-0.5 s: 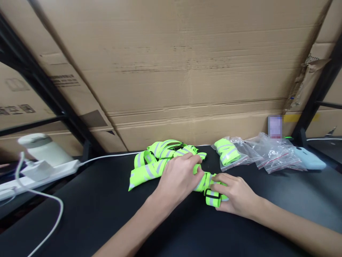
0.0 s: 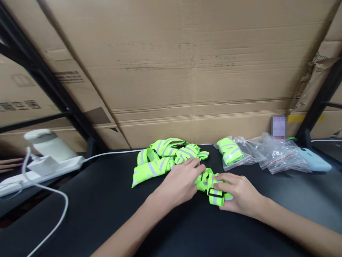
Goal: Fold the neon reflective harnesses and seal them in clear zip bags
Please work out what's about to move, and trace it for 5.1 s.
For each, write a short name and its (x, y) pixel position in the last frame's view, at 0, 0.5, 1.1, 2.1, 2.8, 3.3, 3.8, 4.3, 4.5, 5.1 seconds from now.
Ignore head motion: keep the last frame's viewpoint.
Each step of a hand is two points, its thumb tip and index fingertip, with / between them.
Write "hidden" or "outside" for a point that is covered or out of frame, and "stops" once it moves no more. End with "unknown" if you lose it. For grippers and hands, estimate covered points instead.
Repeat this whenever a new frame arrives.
neon reflective harness: (211, 186) (216, 188) (214, 185) (219, 183) (220, 183) (220, 183) (219, 183) stops
left hand: (189, 183)/(201, 176) (201, 185)/(211, 182) (221, 248)/(229, 224) (214, 187)/(218, 172) (221, 193)/(212, 178) (220, 191)/(216, 182) (220, 190)/(211, 184) (221, 186)/(212, 182) (218, 187)/(210, 177) (206, 178)/(203, 186)
right hand: (221, 202)/(215, 192) (219, 196)/(214, 186) (228, 195)/(221, 185) (227, 185)/(221, 176) (224, 185)/(223, 174) (225, 183)/(225, 174) (227, 182)/(226, 176) (221, 198)/(215, 171) (222, 194)/(215, 172) (220, 193)/(208, 184)

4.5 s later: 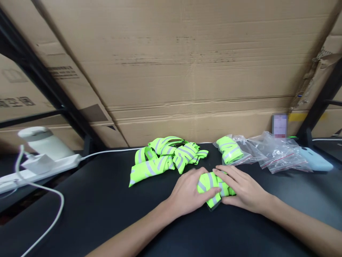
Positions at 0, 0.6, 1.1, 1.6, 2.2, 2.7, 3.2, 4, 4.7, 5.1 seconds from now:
neon reflective harness: (215, 186) (216, 183) (215, 191) (214, 190) (216, 196) (222, 185) (225, 176) stops
clear zip bag: hidden hidden (256, 148) (252, 124) (207, 153) (201, 149) (201, 152) (195, 158) (194, 162) (190, 163)
left hand: (217, 187)/(209, 177) (205, 178)/(202, 186) (250, 160)/(251, 153) (246, 129)/(244, 131) (207, 170)/(207, 173) (201, 164)/(208, 165) (204, 169)/(211, 156) (216, 195)/(217, 157) (214, 203)/(217, 166) (224, 195)/(219, 166)
right hand: (221, 194)/(214, 172) (219, 193)/(207, 184) (218, 208)/(209, 189) (220, 201)/(211, 187) (226, 205)/(214, 192) (232, 191)/(220, 178) (234, 183)/(224, 171) (228, 182)/(219, 173) (227, 184)/(221, 173) (225, 185)/(221, 177)

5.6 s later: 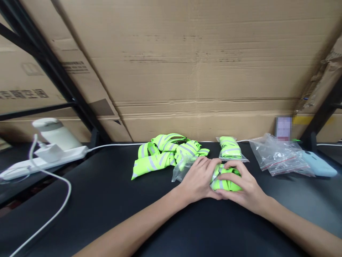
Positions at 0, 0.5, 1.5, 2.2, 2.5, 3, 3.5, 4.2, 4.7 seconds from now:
neon reflective harness: (225, 179) (223, 175) (229, 181) (228, 178) (227, 177) (226, 179) (222, 181) (224, 183) (225, 186)
clear zip bag: (188, 169) (186, 167) (187, 167) (186, 167) (186, 168) (188, 168) (189, 167) (196, 165) (206, 164)
left hand: (227, 197)/(223, 164) (219, 187)/(218, 158) (219, 195)/(226, 162) (222, 192)/(223, 162) (226, 196)/(223, 164) (233, 195)/(228, 159) (229, 193)/(227, 162) (235, 207)/(232, 174) (239, 201)/(240, 182)
right hand: (223, 187)/(220, 180) (228, 183)/(229, 154) (235, 163)/(232, 153) (231, 175)/(229, 161) (230, 177)/(227, 166) (226, 175)/(228, 169) (225, 181)/(219, 172) (229, 182)/(231, 171) (226, 182)/(217, 166)

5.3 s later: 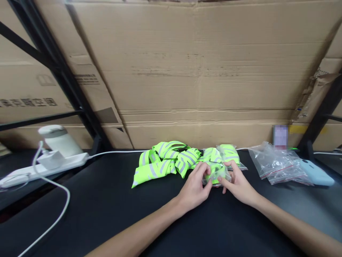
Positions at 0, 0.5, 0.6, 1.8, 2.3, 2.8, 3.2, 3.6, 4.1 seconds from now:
neon reflective harness: (214, 166) (210, 161) (209, 160) (211, 162) stops
clear zip bag: (215, 168) (210, 162) (210, 162) (212, 164) stops
left hand: (209, 179)/(209, 177) (200, 175)/(203, 169) (199, 173)/(203, 169) (201, 175)/(207, 176) (202, 179)/(206, 182) (195, 177)/(202, 179) (198, 178)/(201, 179) (196, 174)/(201, 175) (201, 172)/(203, 173)
right hand: (218, 176)/(223, 168) (221, 173)/(218, 158) (222, 171)/(216, 161) (225, 175)/(221, 172) (224, 181)/(220, 179) (229, 176)/(223, 178) (229, 176)/(226, 179) (230, 173)/(226, 177) (229, 170)/(226, 172)

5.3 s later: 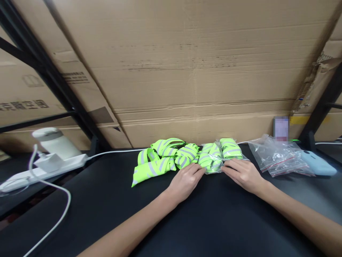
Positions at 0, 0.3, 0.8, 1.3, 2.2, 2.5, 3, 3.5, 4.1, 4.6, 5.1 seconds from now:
left hand: (202, 171)/(206, 170) (202, 171)/(205, 172) (202, 170)/(205, 172) (207, 172)/(210, 173) (211, 174)/(213, 175) (205, 173)/(208, 174) (210, 174)/(212, 174) (205, 171)/(207, 172) (208, 172)/(211, 172) (208, 172)/(210, 172) (210, 173)/(213, 175)
right hand: (226, 169)/(222, 170) (226, 169)/(222, 170) (225, 169)/(222, 170) (221, 170)/(218, 174) (219, 174)/(215, 176) (221, 171)/(219, 174) (220, 173)/(216, 175) (223, 170)/(221, 171) stops

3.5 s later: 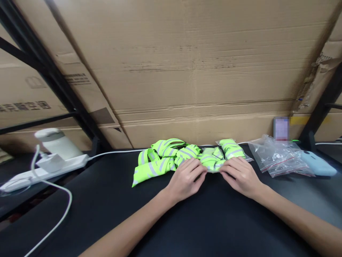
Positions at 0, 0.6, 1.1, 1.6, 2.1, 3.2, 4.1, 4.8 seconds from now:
neon reflective harness: (212, 159) (212, 159) (212, 158) (211, 159) (212, 158) (211, 158) (215, 158) (219, 157)
left hand: (205, 171)/(207, 172) (208, 173)/(210, 173) (208, 172)/(210, 173) (209, 173)/(212, 175) (210, 172)/(212, 174) (210, 173)/(213, 175) (215, 172)/(216, 173) (218, 172)/(217, 173)

